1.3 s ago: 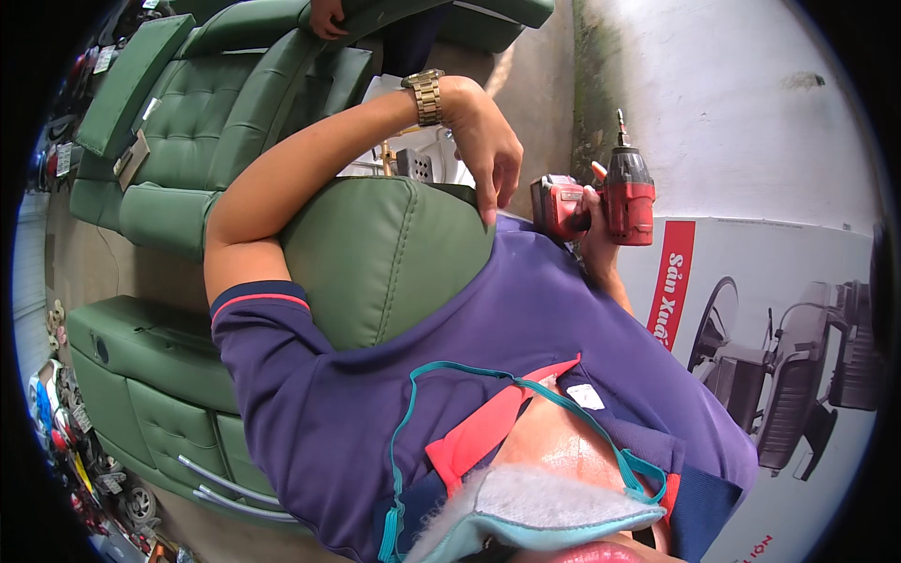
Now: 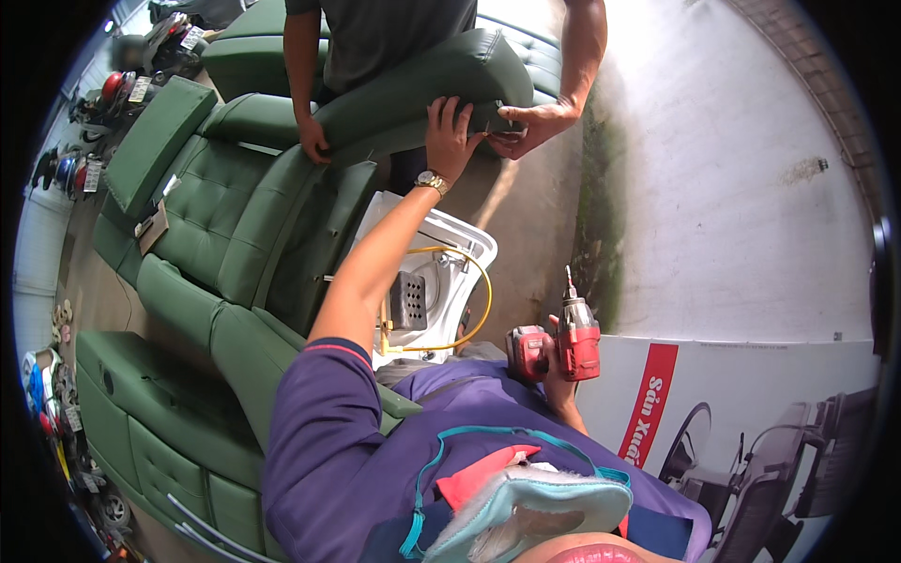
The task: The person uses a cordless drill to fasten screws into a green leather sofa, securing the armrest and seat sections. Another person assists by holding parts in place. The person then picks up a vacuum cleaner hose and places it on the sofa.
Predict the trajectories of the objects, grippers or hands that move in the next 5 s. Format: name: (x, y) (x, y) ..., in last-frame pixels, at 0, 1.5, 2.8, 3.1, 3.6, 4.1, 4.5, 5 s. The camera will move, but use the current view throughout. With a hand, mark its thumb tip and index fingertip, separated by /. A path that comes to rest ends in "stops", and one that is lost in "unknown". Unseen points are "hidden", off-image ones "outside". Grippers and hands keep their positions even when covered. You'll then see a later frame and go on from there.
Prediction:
red cordless drill: (576, 341) (569, 336) (571, 334) (569, 335) (576, 327) (579, 324) (572, 323) (570, 321)
left hand: (480, 134)/(471, 105) (485, 134)/(480, 109) (491, 137)/(483, 112) (494, 133)/(484, 110) (497, 139)/(490, 118) (495, 137)/(492, 119) (487, 137)/(480, 112) (489, 132)/(479, 107)
right hand: (545, 339)/(555, 318) (539, 338)/(547, 319) (539, 338)/(547, 321) (539, 334)/(547, 314) (545, 328)/(550, 307) (546, 326)/(551, 305) (540, 321)/(546, 302) (537, 321)/(542, 305)

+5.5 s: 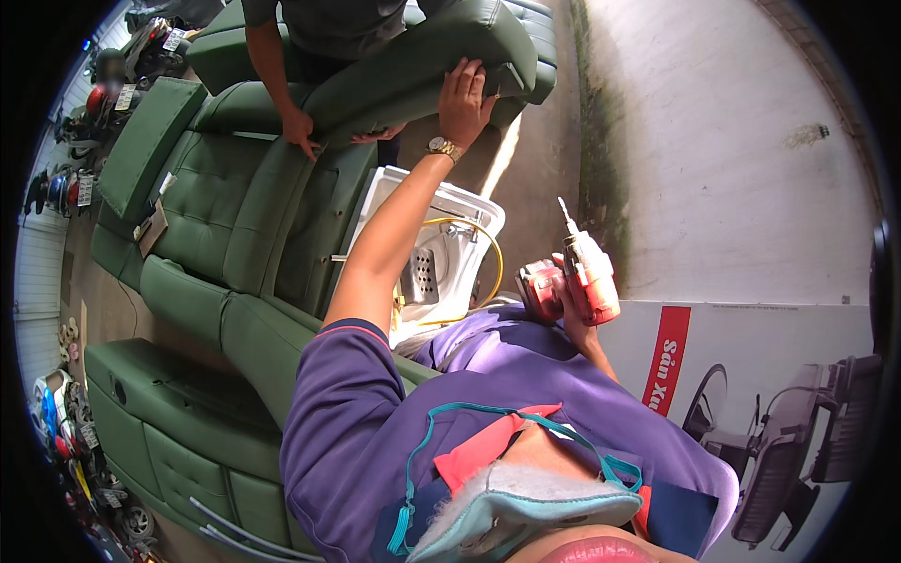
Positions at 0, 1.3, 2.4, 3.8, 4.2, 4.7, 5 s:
red cordless drill: (587, 280) (574, 272) (529, 201) (489, 165) (476, 159) (478, 146) (480, 142)
left hand: (494, 94)/(483, 71) (497, 95)/(487, 77) (493, 96)/(485, 76) (490, 98)/(481, 76) (480, 98)/(467, 76) (507, 155)/(469, 114) (506, 151)/(470, 110)
right hand: (554, 281)/(558, 260) (546, 282)/(548, 269) (508, 200)/(529, 178) (481, 178)/(502, 165) (466, 174)/(489, 160) (469, 176)/(484, 163) (466, 172)/(482, 158)

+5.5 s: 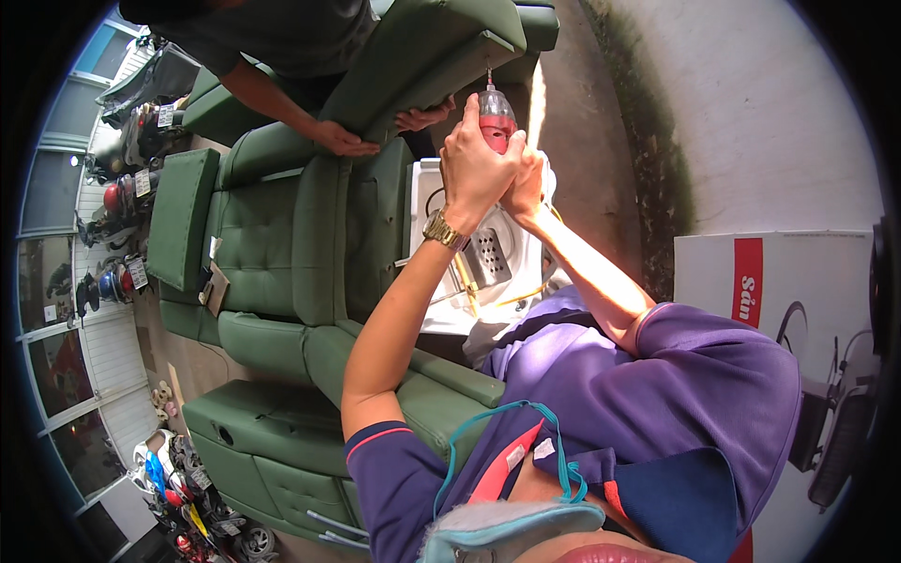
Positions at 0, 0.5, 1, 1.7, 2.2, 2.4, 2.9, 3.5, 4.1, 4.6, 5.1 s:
red cordless drill: (496, 127) (497, 120) (500, 119) (496, 113) (495, 107) (493, 107) (493, 103) (489, 104) (491, 124) (602, 214) (662, 146)
left hand: (520, 136)/(472, 99) (519, 132)/(474, 95) (520, 127)/(474, 87) (516, 123)/(472, 87) (514, 117)/(471, 80) (517, 114)/(472, 79) (515, 113)/(473, 79) (510, 114)/(471, 79) (513, 122)/(476, 101) (457, 192)/(438, 185) (564, 207)/(545, 198)
right hand: (487, 154)/(497, 141) (486, 148)/(499, 140) (483, 145)/(495, 136) (483, 140)/(498, 133) (482, 134)/(496, 127) (479, 133)/(494, 125) (483, 130)/(496, 119) (479, 132)/(491, 118) (479, 157)/(488, 140) (592, 224)/(594, 221) (647, 156)/(645, 140)

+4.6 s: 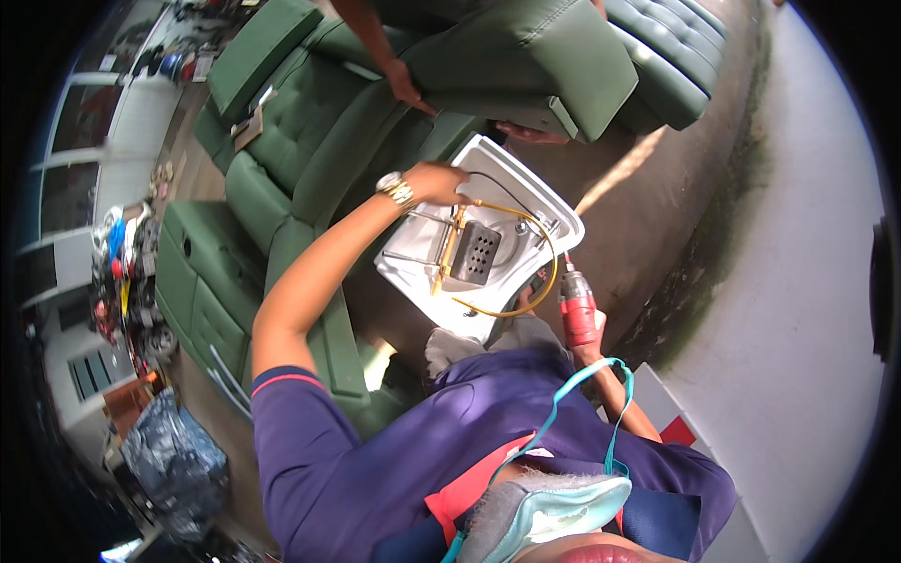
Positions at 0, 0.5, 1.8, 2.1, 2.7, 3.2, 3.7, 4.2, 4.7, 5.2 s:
red cordless drill: (577, 310) (680, 302) (715, 234) (707, 196) (657, 140) (610, 138) (602, 137) (598, 136) (597, 136) (631, 136)
left hand: (468, 202)/(462, 181) (552, 278)/(545, 257) (443, 126)/(444, 123) (439, 91)/(452, 92) (438, 85)/(444, 93) (428, 87)/(441, 91) (429, 85)/(440, 94) (433, 85)/(443, 96) (431, 85)/(443, 91) (430, 86)/(437, 99)
right hand: (561, 310)/(566, 309) (659, 298)/(670, 284) (690, 234)/(693, 220) (665, 177)/(664, 160) (437, 66)/(421, 80) (462, 71)/(452, 96) (470, 73)/(457, 101) (473, 75)/(459, 105) (472, 76)/(458, 108) (430, 50)/(424, 67)

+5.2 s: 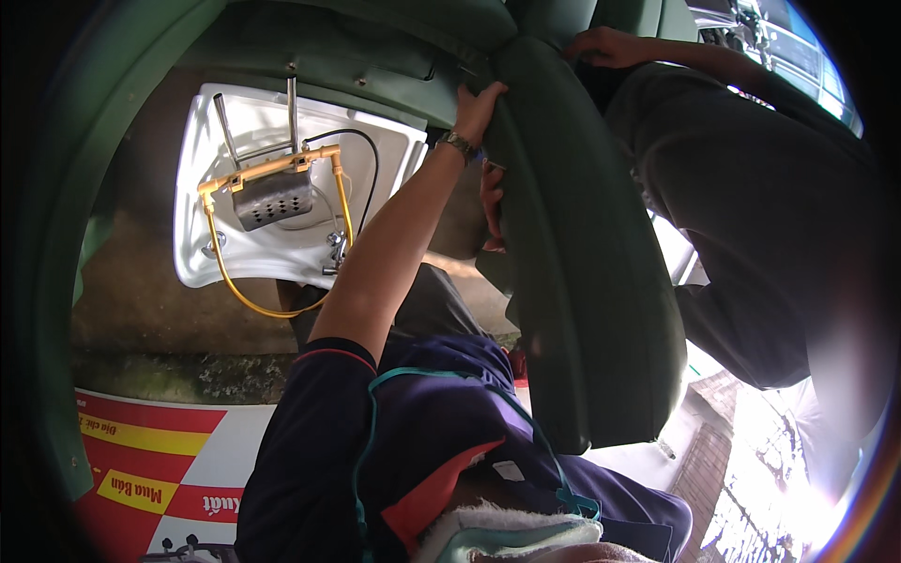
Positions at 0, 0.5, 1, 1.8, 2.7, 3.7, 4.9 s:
red cordless drill: (518, 362) (514, 354) (417, 353) (190, 440) hidden (247, 23) (355, 67)
left hand: (505, 86)/(477, 86) (492, 87)/(453, 85) (186, 353)/(188, 345) (93, 407)/(113, 389) unknown
right hand: (565, 92)/(536, 80) (534, 254)/(540, 243) (394, 354)/(403, 349) (175, 441)/(167, 413) unknown

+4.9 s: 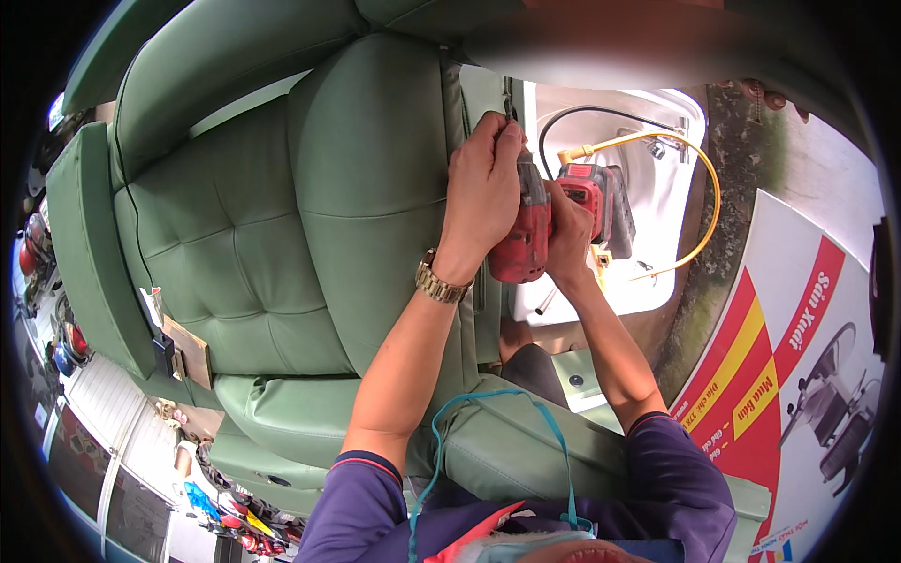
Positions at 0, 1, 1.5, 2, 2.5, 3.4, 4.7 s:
red cordless drill: (527, 225) (518, 223) (515, 222) (504, 208) (512, 206) (512, 184) (508, 171)
left hand: (511, 127)/(516, 143) (508, 124)/(514, 141) (506, 122)/(513, 137) (537, 259)/(476, 177) (535, 254)/(471, 165) (544, 242)/(471, 135) (549, 232)/(472, 127)
right hand: (519, 213)/(532, 181) (506, 207)/(522, 180) (506, 206)/(520, 185) (503, 206)/(520, 179) (504, 200)/(523, 176) (508, 179)/(524, 163) (505, 178)/(520, 143)

